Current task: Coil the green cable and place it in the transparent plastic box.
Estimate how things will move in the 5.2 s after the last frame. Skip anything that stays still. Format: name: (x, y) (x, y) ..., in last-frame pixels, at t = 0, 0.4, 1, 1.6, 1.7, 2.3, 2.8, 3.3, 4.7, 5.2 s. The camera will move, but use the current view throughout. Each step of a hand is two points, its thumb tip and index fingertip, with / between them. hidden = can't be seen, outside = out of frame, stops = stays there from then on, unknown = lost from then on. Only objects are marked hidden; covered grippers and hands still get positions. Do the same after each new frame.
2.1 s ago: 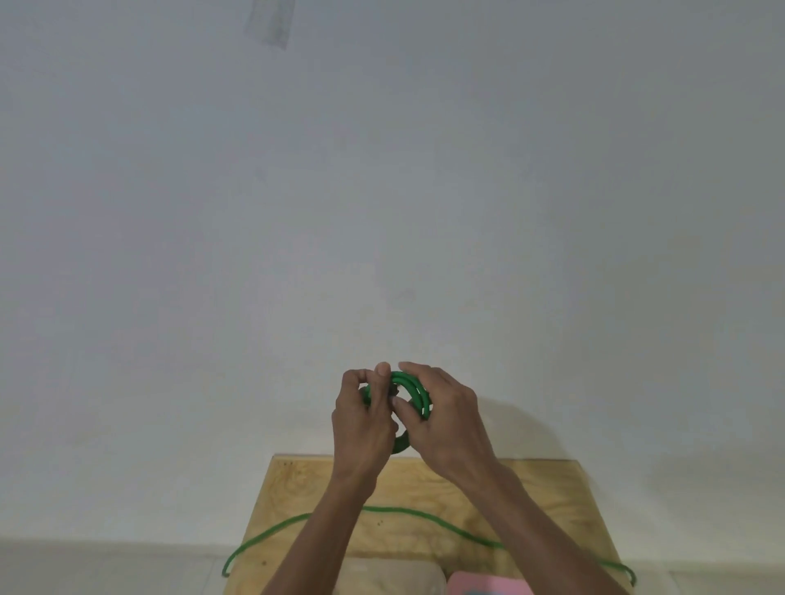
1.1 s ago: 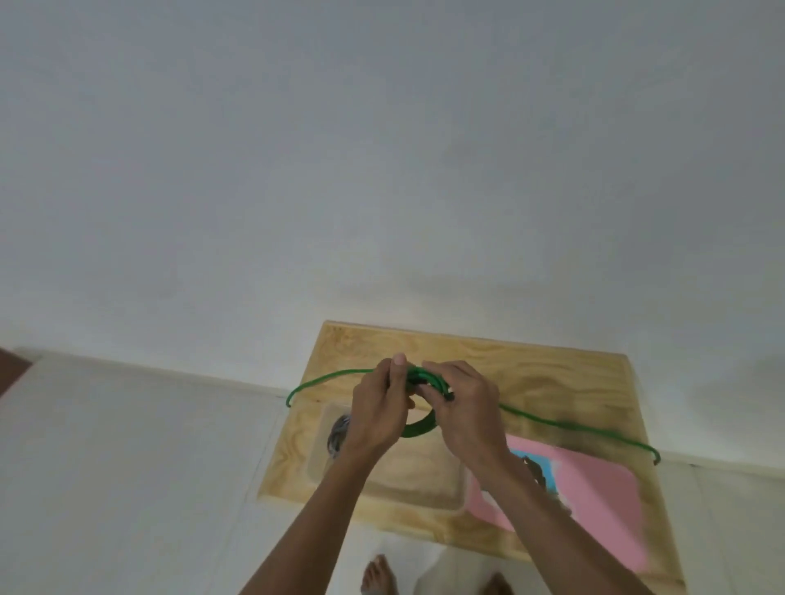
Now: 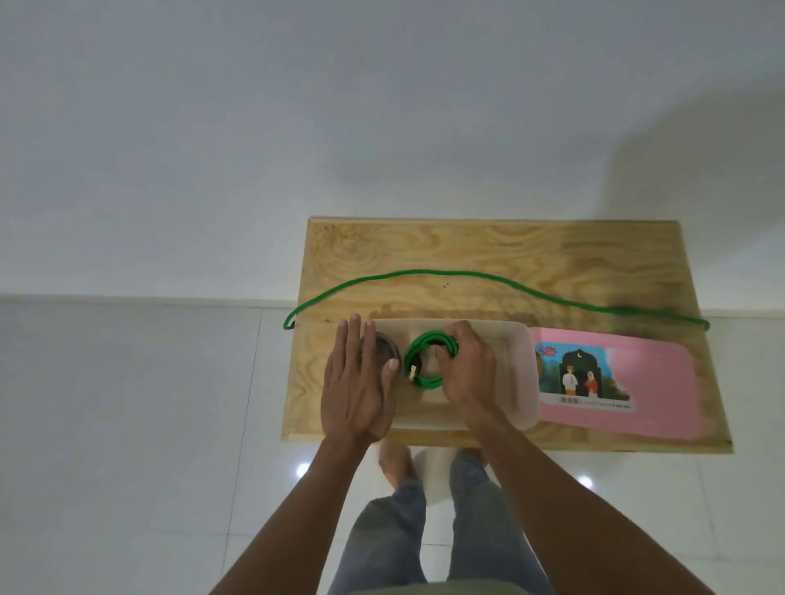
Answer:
green cable: (491, 277) (491, 277) (491, 277) (494, 273) (494, 252) (531, 36) (605, 212) outside outside outside
left hand: (389, 357)/(365, 323) (388, 357)/(365, 322) (397, 278)/(390, 262) (382, 262)/(381, 268) (377, 232)/(375, 238) outside/(383, 7) outside/(628, 15) outside unknown
right hand: (437, 349)/(445, 337) (439, 349)/(439, 334) (511, 280)/(504, 271) (515, 282)/(504, 279) (506, 259)/(503, 255) (542, 103)/(560, 40) (563, 125)/(560, 120) outside unknown

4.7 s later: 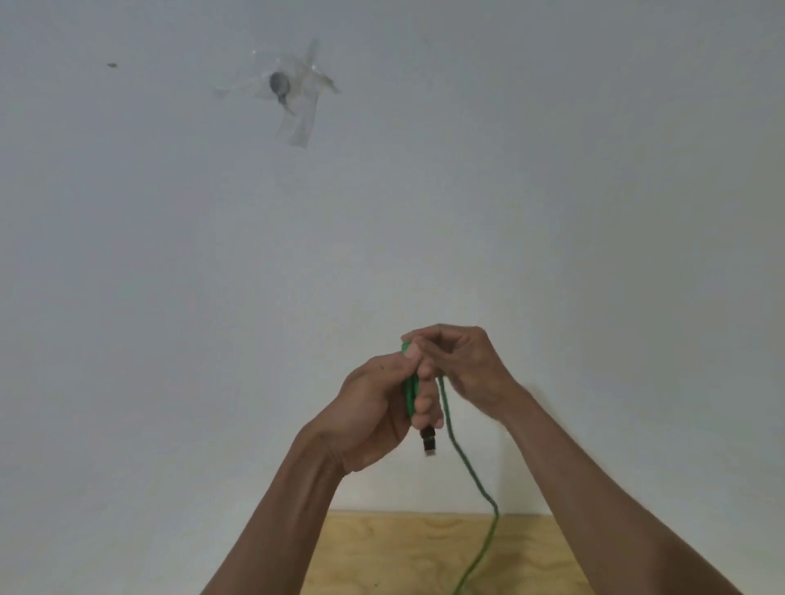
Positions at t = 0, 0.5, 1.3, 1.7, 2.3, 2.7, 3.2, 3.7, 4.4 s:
green cable: (429, 393) (378, 345) (398, 338) (375, 350) (419, 383) (382, 360) (411, 395) (412, 390) (385, 388)
left hand: (421, 347)/(429, 378) (384, 298)/(399, 305) (403, 295)/(415, 312) (393, 337)/(399, 359) (430, 338)/(443, 371) (405, 339)/(406, 381) (410, 341)/(403, 406) (405, 326)/(412, 381) (365, 341)/(362, 386)
right hand: (414, 341)/(406, 348) (396, 392)/(387, 386) (406, 377)/(396, 394) (409, 390)/(393, 378) (411, 392)/(413, 403) (411, 414)/(402, 412) (420, 365)/(421, 378) (414, 354)/(421, 363) (386, 380)/(393, 378)

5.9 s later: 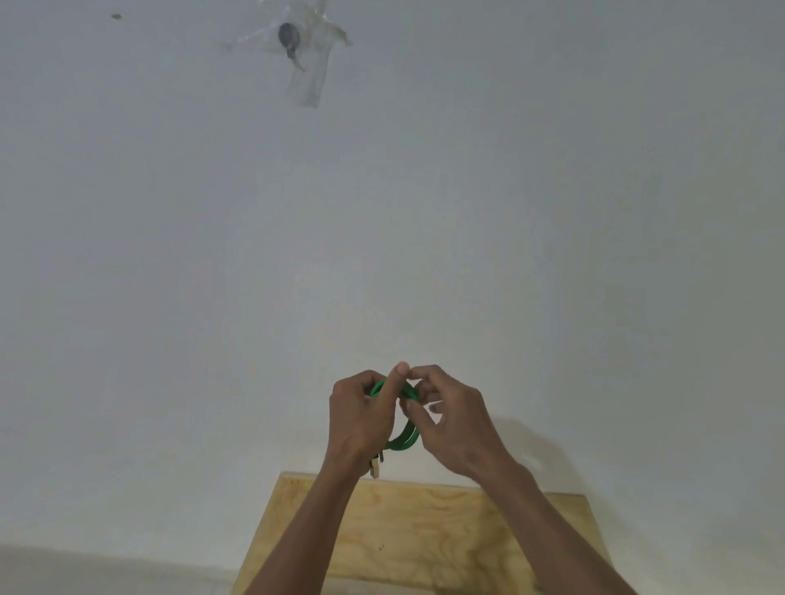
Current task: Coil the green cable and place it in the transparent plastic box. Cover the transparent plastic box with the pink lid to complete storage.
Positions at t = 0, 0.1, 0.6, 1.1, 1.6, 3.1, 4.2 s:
green cable: (395, 415) (398, 425) (387, 451) (387, 552) outside outside outside
left hand: (404, 362)/(401, 399) (403, 372)/(402, 412) (358, 400)/(375, 447) (314, 506)/(319, 510) outside/(304, 568) (494, 567)/(465, 530) outside
right hand: (404, 401)/(404, 378) (401, 409)/(403, 394) (391, 438)/(380, 423) (387, 540)/(390, 521) outside (552, 566)/(563, 543) outside

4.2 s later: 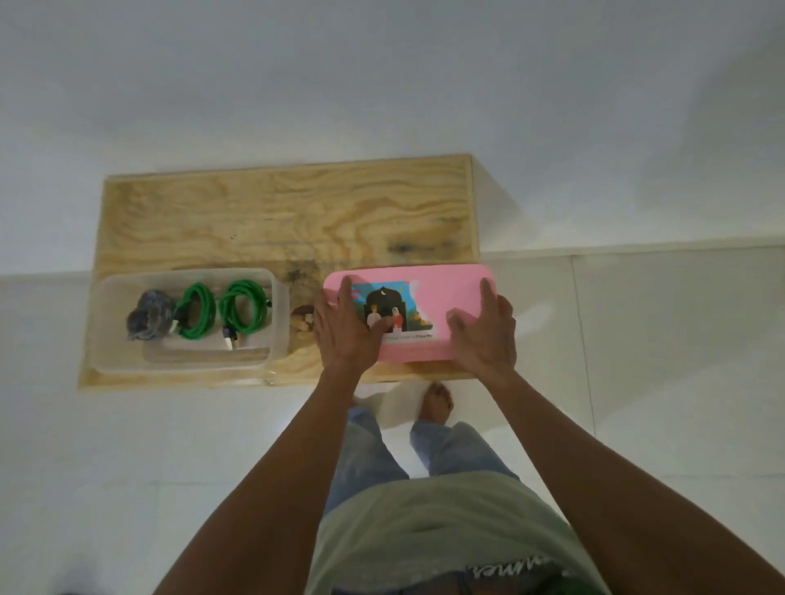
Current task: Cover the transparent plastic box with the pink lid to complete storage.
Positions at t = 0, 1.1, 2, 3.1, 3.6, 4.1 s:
pink lid with picture sticker: (412, 312) (157, 319) (158, 325) (158, 306) (173, 182) (185, 175)
transparent plastic box: (189, 320) (189, 320) hidden (177, 319) (190, 201) (199, 194)
left hand: (391, 313)/(343, 275) (150, 313)/(107, 284) (144, 325)/(100, 282) (140, 310)/(119, 286) (161, 188)/(130, 169) (168, 183)/(141, 156)
right hand: (452, 310)/(486, 279) (221, 312)/(255, 278) (212, 328)/(240, 281) (203, 306)/(240, 281) (219, 182)/(252, 158) (230, 177)/(253, 144)

